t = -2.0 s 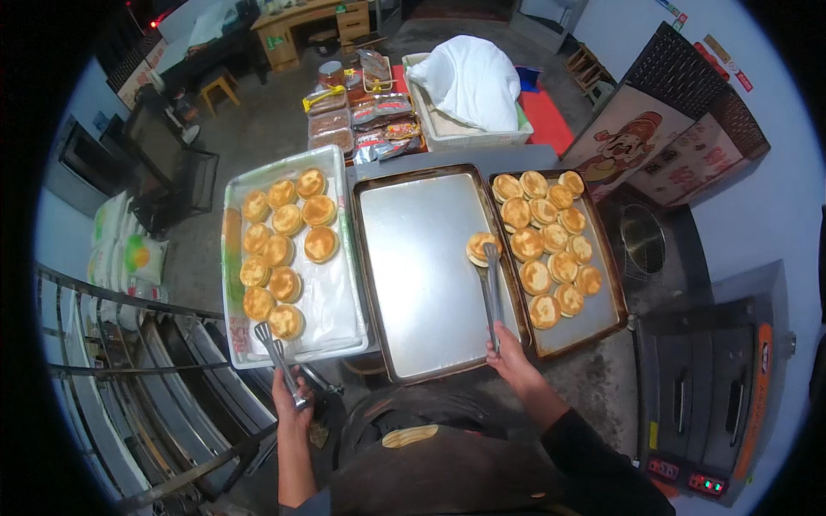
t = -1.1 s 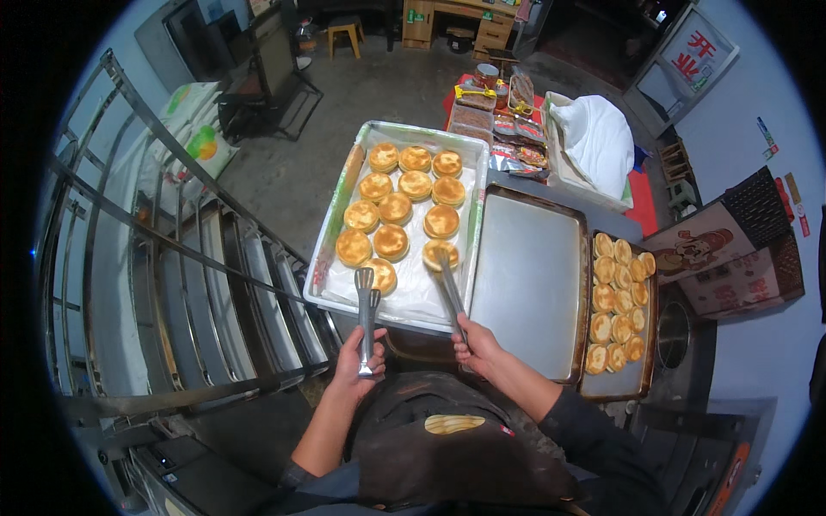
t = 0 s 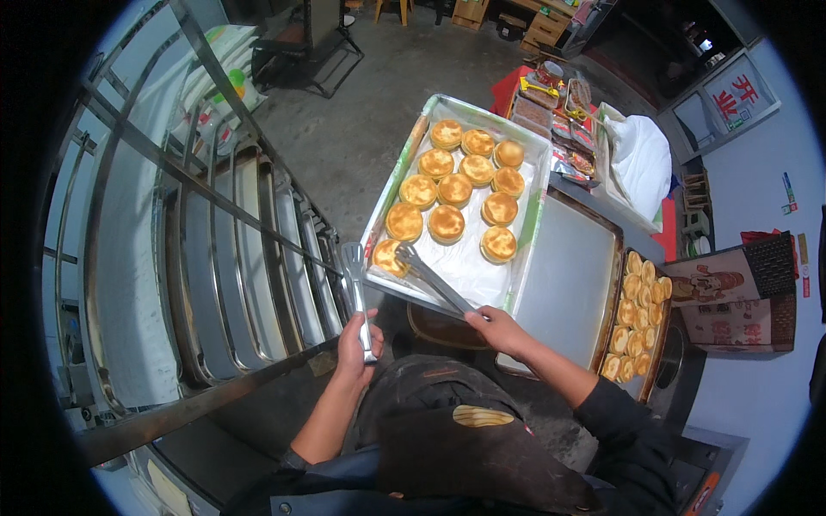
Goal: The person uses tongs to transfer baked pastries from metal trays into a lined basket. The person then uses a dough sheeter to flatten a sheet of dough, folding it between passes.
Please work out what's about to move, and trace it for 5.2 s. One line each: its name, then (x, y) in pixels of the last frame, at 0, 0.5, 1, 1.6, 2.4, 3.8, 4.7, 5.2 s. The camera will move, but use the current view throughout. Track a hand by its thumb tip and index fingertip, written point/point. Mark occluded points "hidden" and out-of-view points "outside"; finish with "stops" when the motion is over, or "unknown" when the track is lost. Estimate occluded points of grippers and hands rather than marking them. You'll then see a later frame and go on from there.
short metal tongs: (360, 302) (396, 297) (472, 301) (489, 333) (392, 366) (452, 358) (402, 362) (454, 343)
long metal tongs: (436, 283) (523, 316) (604, 409) (605, 397) (480, 290) (619, 371) (529, 289) (620, 380)
round golden pastry: (610, 368) (610, 368) (610, 368) (610, 373) (455, 258) (430, 256) stops
round golden pastry: (619, 339) (619, 339) (619, 339) (619, 339) (619, 339) (621, 346) (471, 255) (471, 255)
left hand: (358, 312)/(376, 311) (391, 306)/(410, 309) (467, 309)/(478, 315) (485, 340)/(492, 345) (394, 381)/(408, 375) (450, 370)/(462, 367) (402, 377)/(416, 370) (452, 360)/(465, 354)
right hand: (466, 314)/(472, 325) (550, 367)/(540, 373) (603, 439)/(593, 442) (604, 432)/(599, 431) (491, 309)/(486, 325) (615, 405)/(609, 409) (556, 309)/(559, 326) (623, 398)/(614, 402)

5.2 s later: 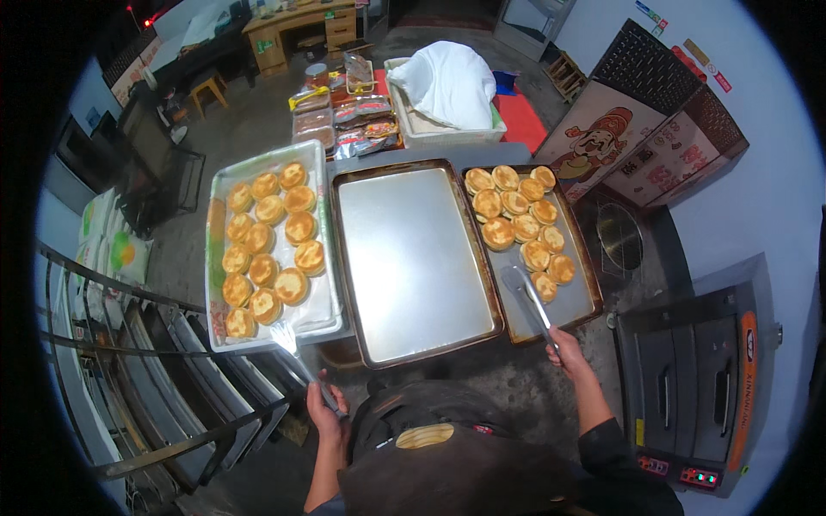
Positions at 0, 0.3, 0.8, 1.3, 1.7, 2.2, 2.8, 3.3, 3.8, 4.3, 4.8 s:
short metal tongs: (305, 368) (312, 373) (305, 380) (289, 430) (279, 411) (282, 412) (292, 416) (300, 393) (321, 358) (317, 310) (310, 306)
long metal tongs: (534, 307) (511, 261) (410, 271) (310, 302) (316, 297) (325, 300) (395, 281) (519, 272) (508, 232) (455, 253) (359, 264)
round golden pastry: (498, 233) (497, 231) (362, 260) (291, 311) (284, 307) (293, 314) (307, 310) (307, 310) (313, 310) (318, 303) (309, 313)
round golden pastry: (487, 204) (487, 204) (487, 204) (487, 204) (487, 204) (487, 204) (487, 204) (487, 204) (487, 210) (402, 230) (306, 259)
left hand: (310, 383)/(325, 372) (318, 390)/(333, 378) (312, 393)/(323, 385) (296, 438)/(303, 428) (288, 421)/(296, 411) (291, 421)/(300, 413) (298, 423)/(307, 416) (304, 404)/(316, 395) (317, 373)/(337, 370) (307, 305)/(328, 313) (308, 305)/(318, 312)
right hand: (549, 324)/(543, 333) (522, 288)/(517, 295) (472, 286)/(473, 293) (336, 281)/(353, 280) (350, 278)/(367, 285) (355, 279)/(363, 300) (439, 263)/(444, 289) (539, 296)/(536, 306) (519, 259)/(519, 271) (493, 285)/(496, 299) (407, 286)/(420, 301)

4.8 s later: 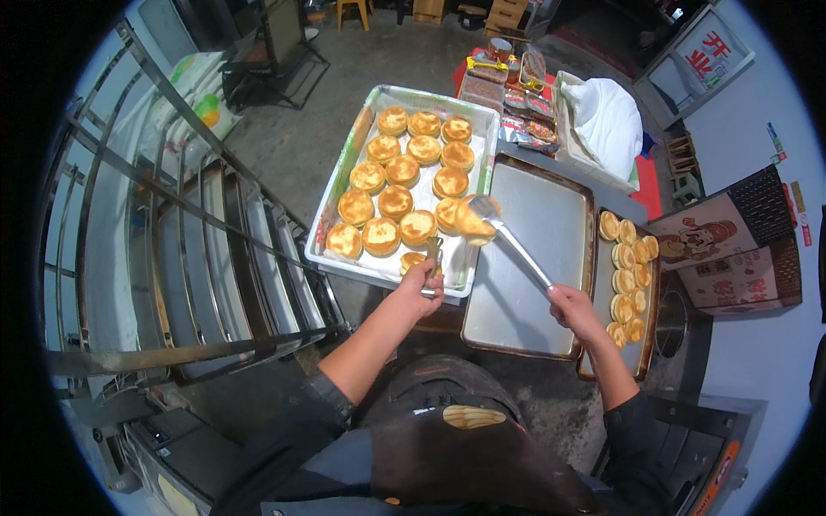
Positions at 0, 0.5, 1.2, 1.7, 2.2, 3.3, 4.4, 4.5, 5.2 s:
short metal tongs: (434, 261) (403, 247) (423, 253) (433, 254) (424, 262) (437, 265) (501, 337) (499, 336) (403, 252)
long metal tongs: (514, 248) (475, 254) (482, 248) (492, 253) (518, 246) (543, 291) (611, 387) (612, 389) (597, 417)
round golden pastry: (476, 219) (442, 242) (443, 245) (456, 249) (451, 248) (457, 257) stops
left hand: (431, 259)/(438, 270) (403, 244)/(409, 254) (423, 250)/(428, 263) (425, 249)/(437, 268) (415, 255)/(426, 275) (430, 262)/(440, 280) (498, 359)/(493, 356) (498, 357)/(496, 356) (362, 285)/(369, 284)
right hand: (551, 288)/(552, 306) (504, 279)/(512, 291) (511, 253)/(534, 266) (526, 262)/(551, 267) (557, 281)/(561, 290) (565, 341)/(558, 340) (616, 414)/(609, 420) (616, 415)/(609, 421) (593, 446)/(586, 451)

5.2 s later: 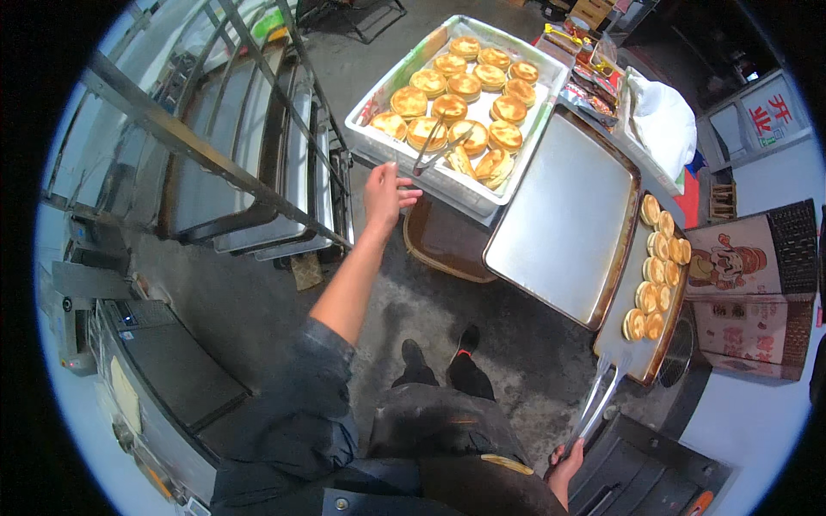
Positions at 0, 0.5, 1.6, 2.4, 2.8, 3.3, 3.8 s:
long metal tongs: (595, 406) (624, 410) (613, 374) (524, 408) (548, 383) (525, 382) (499, 291)
lined wicker basket: (448, 240) (450, 245) (443, 358) (433, 467) outside (479, 515) (432, 447)
round golden pastry: (635, 325) (635, 325) (625, 341) (472, 414) (379, 327) stops
left hand: (391, 168)/(398, 174) (449, 269)/(447, 278) (386, 436)/(384, 440) outside outside outside (294, 402)/(269, 378)
right hand: (582, 439)/(573, 443) (610, 450)/(607, 447) (611, 411)/(604, 412) (550, 418)/(552, 404) (576, 409)/(574, 377) (558, 411)/(540, 387) (533, 359)/(520, 334)

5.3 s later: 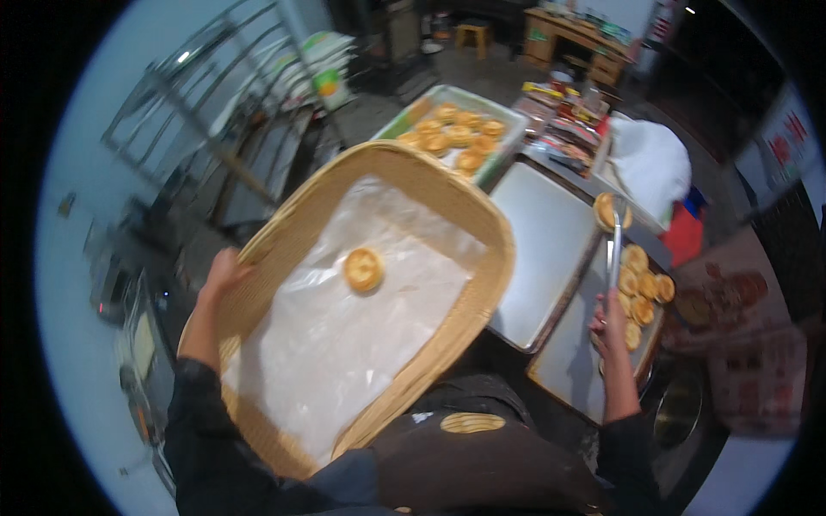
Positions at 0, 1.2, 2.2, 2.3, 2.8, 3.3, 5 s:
long metal tongs: (614, 254) (542, 261) (614, 280) (614, 278) (606, 259) (475, 274) (538, 292)
lined wicker basket: (355, 310) (342, 330) (337, 317) (336, 318) (334, 323) (328, 346) (342, 352)
round golden pastry: (612, 213) (371, 261) stops
round golden pastry: (635, 258) (635, 258) (627, 260) (627, 259) (618, 223) (427, 239) (436, 322)
round golden pastry: (627, 280) (627, 280) (619, 280) (618, 280) (613, 255) (476, 261) (408, 356)
left hand: (249, 270)/(241, 265) (250, 295)/(239, 288) (232, 328)/(218, 317) (232, 327)/(218, 316) (238, 311)/(225, 304) (252, 298)/(243, 290) (238, 338)/(227, 335)
right hand: (614, 287)/(598, 297) (556, 320)/(554, 327) (601, 289)/(587, 295) (600, 290)/(587, 296) (595, 285)/(583, 290) (525, 307)/(522, 322) (551, 351)/(545, 349)

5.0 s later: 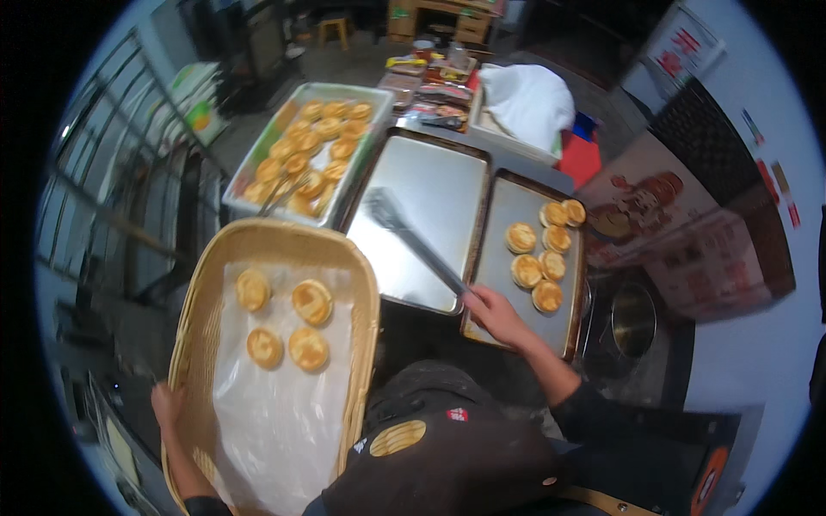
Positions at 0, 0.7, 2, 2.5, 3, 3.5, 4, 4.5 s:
long metal tongs: (418, 245) (514, 252) (343, 268) (464, 254) (524, 301) (492, 263) (394, 260) (491, 237)
lined wicker basket: (275, 374) (266, 354) (289, 379) (281, 365) (269, 350) (278, 371) (276, 380) (280, 367)
round golden pastry: (520, 237) (529, 227) (312, 290) (313, 278) stops
round golden pastry: (527, 270) (527, 270) (527, 270) (527, 270) (523, 266) (457, 217) (350, 274) (355, 271)
left hand: (180, 391)/(171, 392) (169, 379)/(157, 372) (199, 366)/(189, 363) (183, 371)/(170, 365) (166, 363)/(154, 356) (176, 360)/(166, 358) (180, 356)/(170, 351) (173, 364)/(160, 362)
right hand: (452, 298)/(449, 300) (505, 271)/(492, 279) (374, 251)/(383, 242) (512, 299)/(508, 303) (517, 331)/(505, 337) (527, 311)/(521, 314) (436, 251)/(449, 242) (545, 282)/(545, 289)

